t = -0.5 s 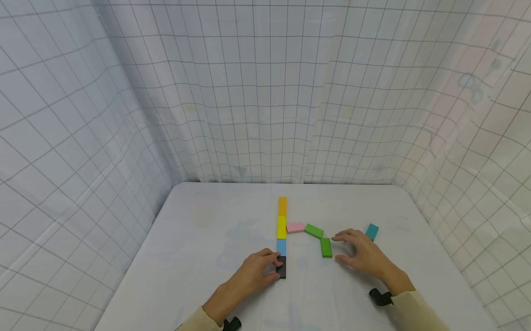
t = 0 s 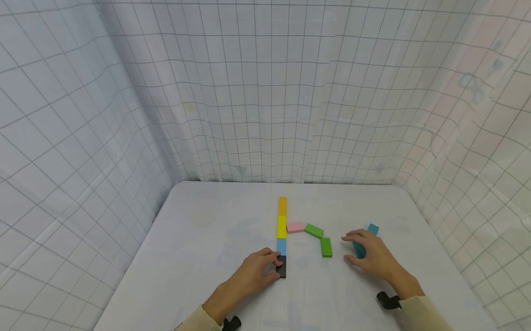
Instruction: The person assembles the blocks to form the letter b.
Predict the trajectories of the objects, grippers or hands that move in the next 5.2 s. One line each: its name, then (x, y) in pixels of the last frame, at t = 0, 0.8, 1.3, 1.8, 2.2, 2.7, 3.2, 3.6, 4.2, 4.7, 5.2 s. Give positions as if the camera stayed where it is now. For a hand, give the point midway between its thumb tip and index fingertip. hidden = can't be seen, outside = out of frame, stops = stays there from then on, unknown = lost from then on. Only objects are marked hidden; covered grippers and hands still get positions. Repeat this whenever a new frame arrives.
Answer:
teal block: (359, 249) (359, 249) (359, 249) (358, 249) (355, 249) (353, 249) (346, 245) (340, 244) (333, 246) (326, 251) (316, 257)
right hand: (335, 248) (344, 248) (343, 248) (343, 248) (341, 248) (339, 247) (333, 243) (327, 242) (321, 243) (314, 249) (305, 257)

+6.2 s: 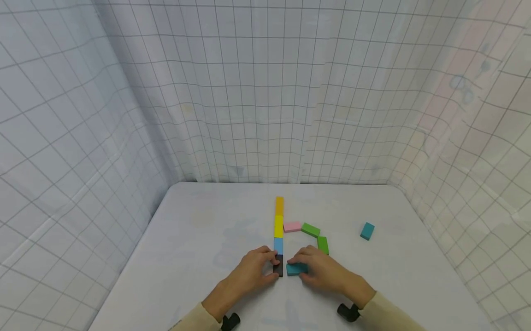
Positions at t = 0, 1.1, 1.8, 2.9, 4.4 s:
right hand: (285, 269) (282, 269) (284, 269) (305, 253) (351, 233)

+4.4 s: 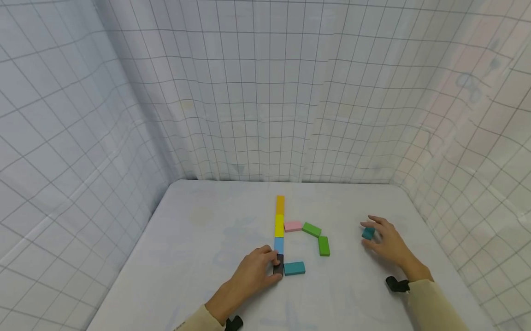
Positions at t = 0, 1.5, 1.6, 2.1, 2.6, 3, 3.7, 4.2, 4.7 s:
teal block: (368, 233) (367, 235) (367, 235) (361, 236) (354, 237) (348, 239) (334, 249) (322, 258) (317, 262)
right hand: (352, 233) (354, 237) (353, 237) (348, 236) (342, 238) (335, 241) (320, 251) (311, 260) (304, 265)

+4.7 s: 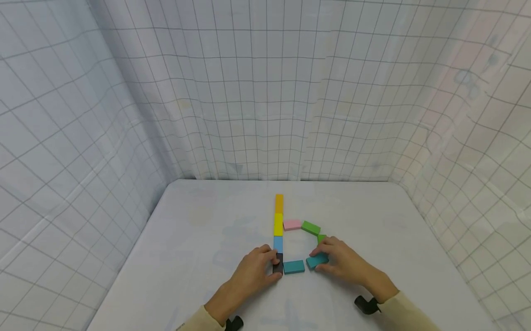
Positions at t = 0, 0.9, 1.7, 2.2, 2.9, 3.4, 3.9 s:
right hand: (304, 264) (300, 263) (313, 245) (314, 246) (314, 247) (314, 246) (318, 243)

